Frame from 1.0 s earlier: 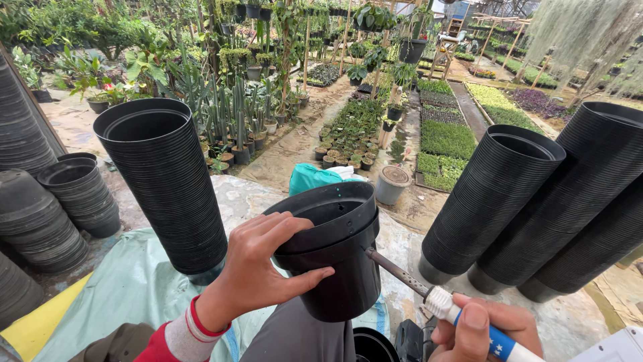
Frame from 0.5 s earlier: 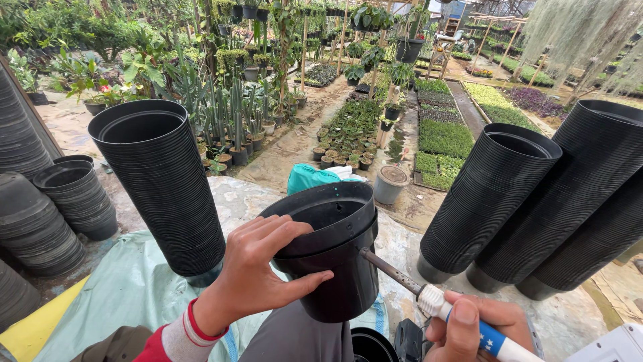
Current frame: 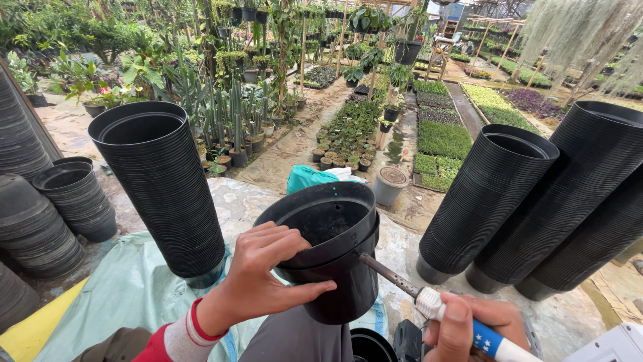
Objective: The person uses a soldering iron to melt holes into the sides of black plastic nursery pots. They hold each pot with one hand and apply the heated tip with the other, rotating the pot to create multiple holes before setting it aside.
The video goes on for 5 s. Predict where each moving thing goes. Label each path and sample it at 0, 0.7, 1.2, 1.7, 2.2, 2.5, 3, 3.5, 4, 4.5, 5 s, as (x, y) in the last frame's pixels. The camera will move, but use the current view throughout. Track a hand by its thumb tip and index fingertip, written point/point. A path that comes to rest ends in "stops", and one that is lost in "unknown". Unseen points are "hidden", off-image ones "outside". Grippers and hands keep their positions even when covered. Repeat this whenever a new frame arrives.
nested pair of black plastic pots: (325, 251) (310, 253) (297, 253) (283, 262) (289, 254) (289, 255) (289, 255) (289, 255) (286, 256) (288, 257) (283, 255)
blue and white soldering iron: (432, 304) (513, 316) (496, 304) (455, 308) (399, 297) (388, 296) (382, 294) (380, 292) (367, 288) (442, 300) (440, 295)
left hand: (329, 283)/(300, 257) (267, 263)/(277, 225) (280, 228)/(294, 209) (281, 266)/(291, 234) (288, 282)/(297, 233) (287, 281)/(294, 233) (288, 282)/(298, 242) (288, 283)/(298, 238) (286, 284)/(293, 235) (285, 263)/(295, 239) (278, 236)/(304, 225)
right hand: (462, 298)/(464, 301) (530, 303)/(519, 317) (523, 292)/(509, 296) (491, 303)/(489, 310) (421, 286)/(419, 295) (408, 283)/(406, 292) (401, 279)/(400, 292) (398, 282)/(397, 292) (381, 281)/(384, 289) (466, 286)/(463, 297) (474, 283)/(467, 299)

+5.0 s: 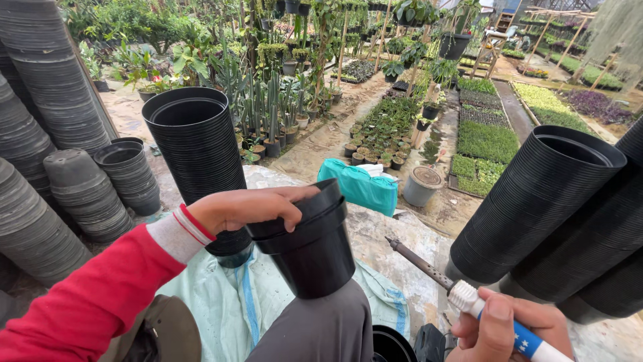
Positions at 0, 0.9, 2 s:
nested pair of black plastic pots: (306, 241) (324, 237) (321, 239)
blue and white soldering iron: (466, 299) (437, 290) (410, 280)
left hand: (303, 223)/(330, 214) (316, 249)/(320, 222) (310, 264)/(324, 212)
right hand: (506, 289)/(496, 306) (470, 281)/(463, 294) (429, 269)/(426, 282)

